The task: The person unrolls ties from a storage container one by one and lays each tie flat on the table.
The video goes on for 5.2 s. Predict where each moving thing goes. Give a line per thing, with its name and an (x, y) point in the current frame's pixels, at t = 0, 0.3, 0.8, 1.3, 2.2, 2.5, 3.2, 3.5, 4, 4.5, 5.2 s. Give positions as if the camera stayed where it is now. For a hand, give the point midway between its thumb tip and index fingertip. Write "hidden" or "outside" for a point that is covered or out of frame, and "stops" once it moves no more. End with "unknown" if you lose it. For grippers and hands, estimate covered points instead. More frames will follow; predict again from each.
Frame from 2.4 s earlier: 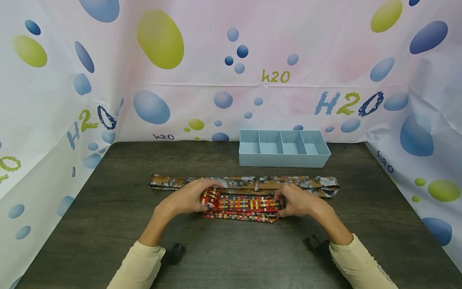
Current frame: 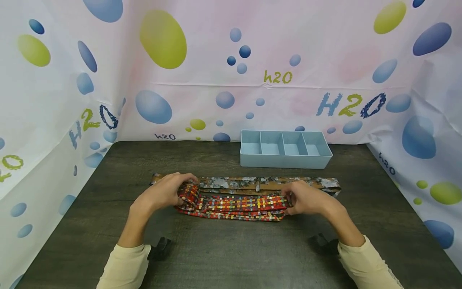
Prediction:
red multicolored patterned tie: (234, 206) (246, 204) (268, 204) (279, 206) (279, 209) (279, 209) (278, 208) (276, 209) (273, 208) stops
left hand: (190, 193) (199, 191) (221, 195) (231, 198) (233, 204) (233, 205) (233, 205) (230, 203) (224, 202) (217, 205) (220, 205)
right hand: (284, 209) (297, 205) (322, 203) (335, 204) (334, 210) stops

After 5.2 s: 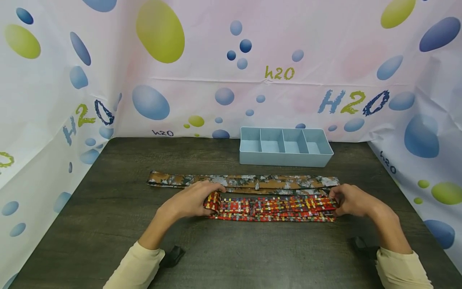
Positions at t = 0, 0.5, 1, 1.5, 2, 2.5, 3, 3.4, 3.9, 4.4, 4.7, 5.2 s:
red multicolored patterned tie: (271, 209) (269, 209) (269, 209) (269, 208) (267, 209) (264, 210) stops
left hand: (218, 204) (216, 203) (215, 202) (214, 202) (211, 199) (203, 198) (198, 200) (198, 200) (202, 197) stops

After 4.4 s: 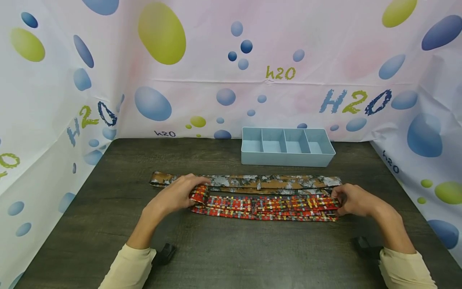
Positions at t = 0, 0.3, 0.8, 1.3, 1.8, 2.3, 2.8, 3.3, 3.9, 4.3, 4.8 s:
red multicolored patterned tie: (264, 208) (263, 208) (262, 208) (259, 207) (257, 207) (260, 207) (257, 207) (252, 206) (251, 207) (250, 207) (239, 206)
left hand: (202, 192) (203, 195) (201, 195) (191, 193) (188, 197) (197, 199) (190, 193) (179, 191) (175, 195) (176, 192) (147, 189)

